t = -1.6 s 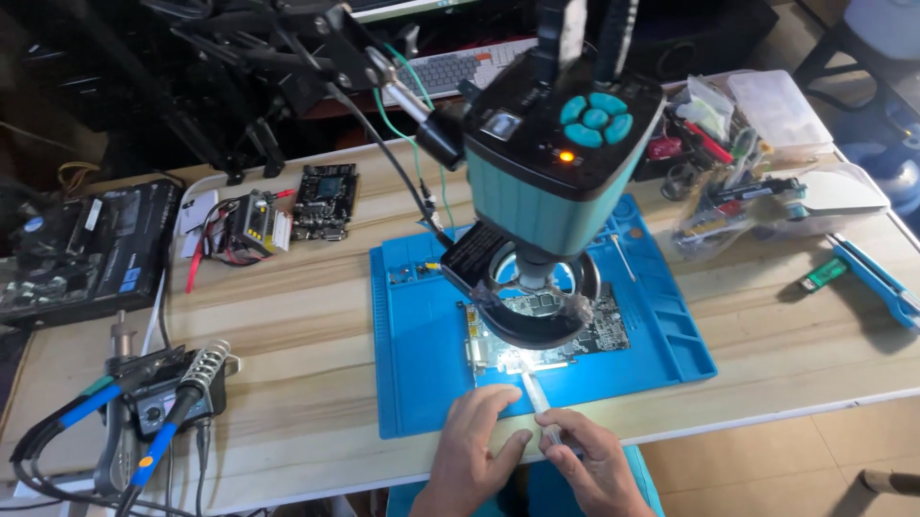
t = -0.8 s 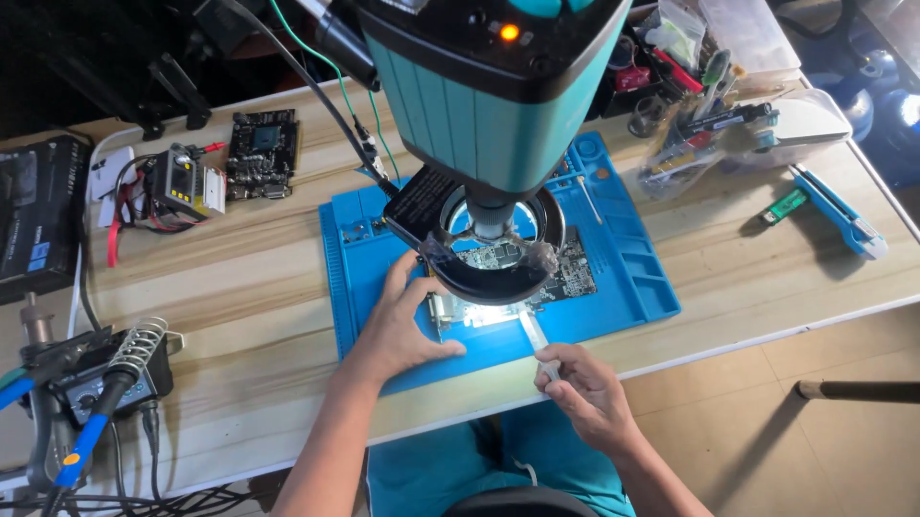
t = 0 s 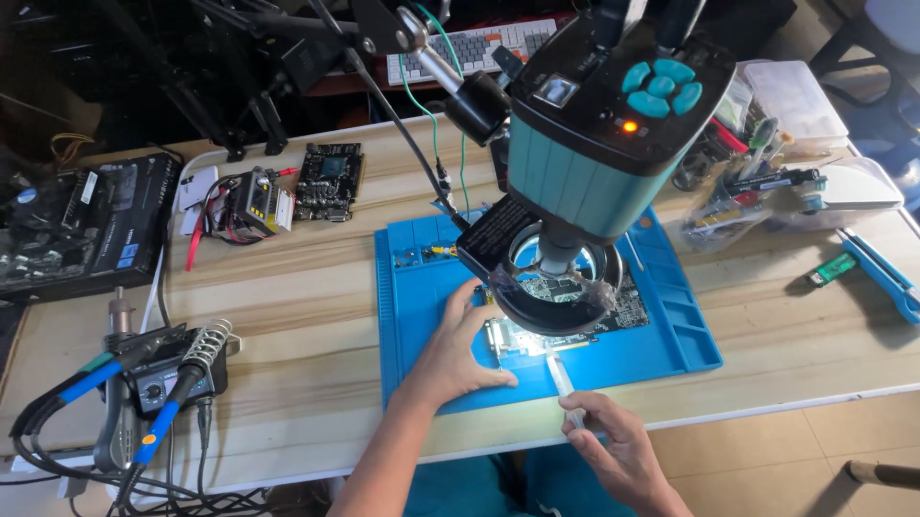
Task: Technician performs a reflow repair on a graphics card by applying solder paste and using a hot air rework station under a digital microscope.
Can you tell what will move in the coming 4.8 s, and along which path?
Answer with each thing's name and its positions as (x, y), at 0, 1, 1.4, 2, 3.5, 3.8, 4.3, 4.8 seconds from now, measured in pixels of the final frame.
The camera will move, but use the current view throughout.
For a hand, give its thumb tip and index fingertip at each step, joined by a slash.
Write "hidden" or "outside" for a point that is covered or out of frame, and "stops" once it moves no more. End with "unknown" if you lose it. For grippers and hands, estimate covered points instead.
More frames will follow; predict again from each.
left hand: (516, 383)/(505, 313) (507, 381)/(497, 336) (508, 378)/(496, 334) (506, 375)/(495, 332) stops

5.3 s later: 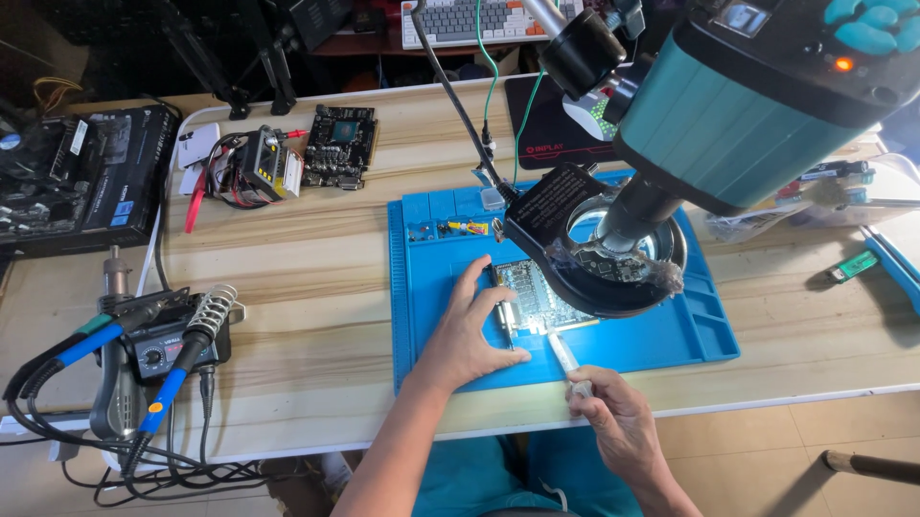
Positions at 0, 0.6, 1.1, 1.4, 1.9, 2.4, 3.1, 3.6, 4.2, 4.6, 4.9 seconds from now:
solder paste syringe: (568, 363) (567, 362) (568, 363) (568, 362) (567, 361) (574, 366) (590, 365) (574, 357) stops
right hand: (583, 398)/(568, 378) (583, 398)/(568, 379) (585, 400)/(570, 379) (586, 399)/(569, 378) (582, 396)/(568, 377) (596, 411)/(574, 382) (626, 415)/(604, 386) (600, 393)/(583, 369) (600, 393)/(575, 370) stops

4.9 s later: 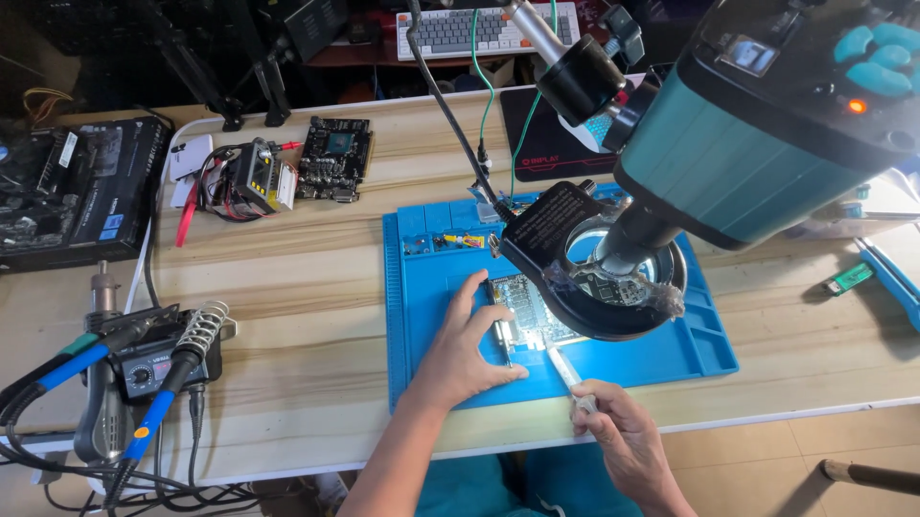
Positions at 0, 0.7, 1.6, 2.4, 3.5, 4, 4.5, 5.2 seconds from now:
solder paste syringe: (568, 376) (569, 378) (568, 378) (567, 379) (575, 384) (713, 345) (733, 349) hidden
left hand: (523, 375)/(512, 326) (522, 374)/(512, 326) (521, 375)/(510, 327) (521, 376)/(510, 328) (521, 375)/(511, 329) (521, 375)/(513, 327) (522, 377)/(509, 299) (191, 444)/(153, 427)
right hand: (593, 415)/(573, 391) (594, 414)/(573, 391) (592, 415)/(572, 394) (592, 416)/(571, 395) (608, 427)/(581, 398) (690, 383)/(695, 358) (713, 351)/(731, 357) (714, 354)/(718, 373)

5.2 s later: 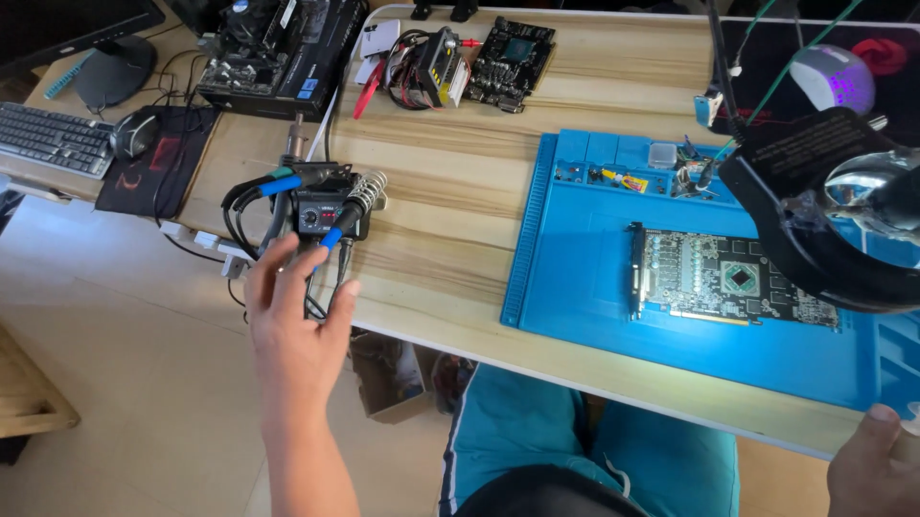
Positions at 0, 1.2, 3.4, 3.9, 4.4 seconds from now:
blue-handled soldering iron: (331, 238) (664, 412) (649, 501) (536, 482) (570, 451)
black hot air gun: (282, 208) hidden (169, 222) (315, 402) (531, 471)
left hand: (348, 282)/(327, 257) (644, 480)/(658, 452) (197, 268)/(193, 281) (290, 492)/(260, 456) (516, 514)/(507, 456)
right hand: (881, 403)/(871, 427) (620, 428)/(666, 397) outside/(657, 507) outside/(519, 496) (553, 473)/(545, 461)

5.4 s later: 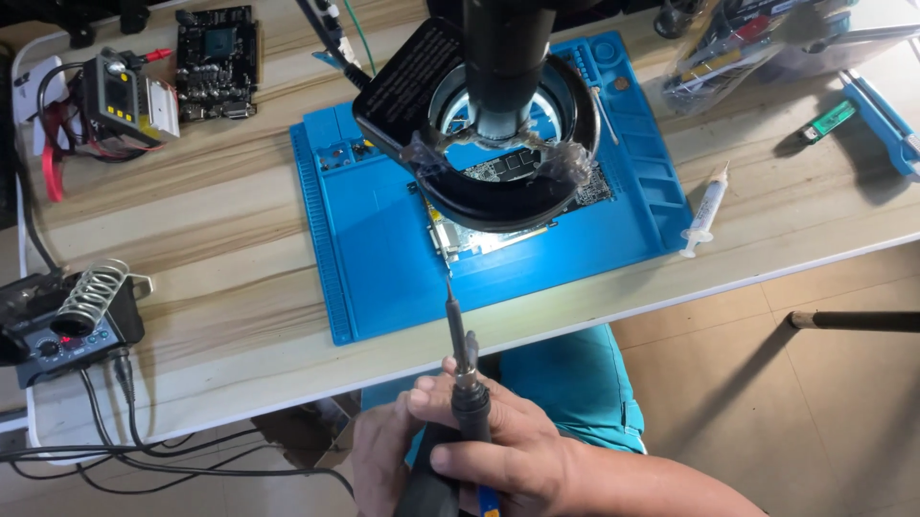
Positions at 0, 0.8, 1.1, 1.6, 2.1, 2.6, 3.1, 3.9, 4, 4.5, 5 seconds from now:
blue-handled soldering iron: (473, 414) (584, 294) (601, 277) (587, 281) (581, 288) (582, 286) (583, 286) (585, 287) (583, 286) (585, 289) (589, 283)
black hot air gun: (434, 462) (377, 294) (376, 288) (394, 279) (404, 273) (411, 260) (418, 261) (415, 255) (415, 254) (382, 252) (386, 249)
left hand: (433, 424)/(424, 392) (450, 278)/(423, 238) (456, 270)/(430, 231) (463, 269)/(436, 235) (461, 268)/(438, 229) (456, 263)/(436, 227) (462, 270)/(435, 227) (459, 266)/(435, 222) (457, 265)/(433, 222) (447, 254)/(410, 212) (449, 249)/(422, 209)
right hand: (464, 503)/(442, 454) (557, 281)/(560, 263) (577, 256)/(568, 248) (561, 264)/(547, 257) (552, 279)/(544, 264) (553, 279)/(547, 262) (554, 279)/(548, 261) (557, 278)/(550, 261) (558, 279)/(551, 260) (561, 271)/(547, 256) (556, 267)/(550, 257)

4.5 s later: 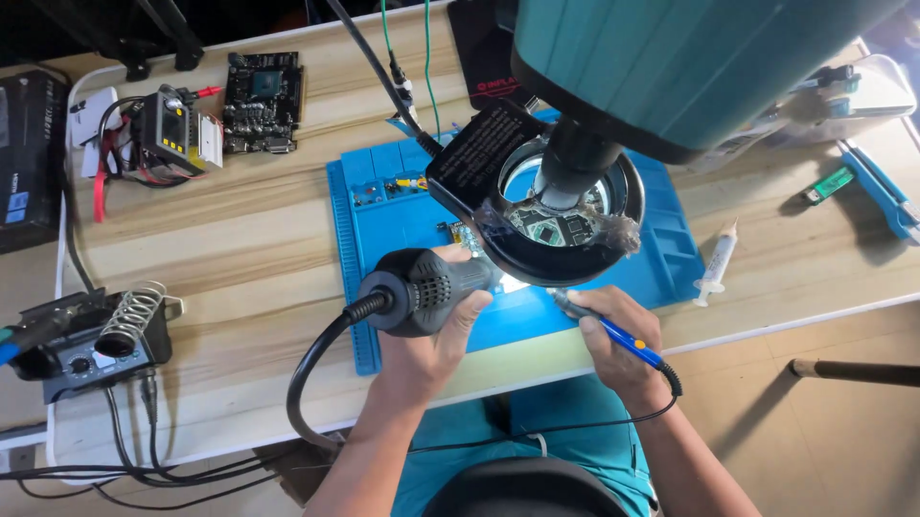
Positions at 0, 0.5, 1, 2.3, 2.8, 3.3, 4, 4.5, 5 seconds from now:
blue-handled soldering iron: (608, 329) (612, 323) (609, 321) (611, 320) (610, 319) (610, 323) (603, 313) (610, 310) (608, 318)
black hot air gun: (427, 287) (430, 285) (433, 279) (430, 254) (427, 254) (432, 260) (437, 249) (436, 258) (436, 256)
left hand: (486, 291)/(455, 251) (488, 287)/(466, 249) (492, 285)/(469, 245) (491, 271)/(462, 226) (491, 272)/(462, 228) (488, 278)/(466, 243) (484, 278)/(476, 249) (485, 287)/(472, 249) (488, 283)/(479, 253)

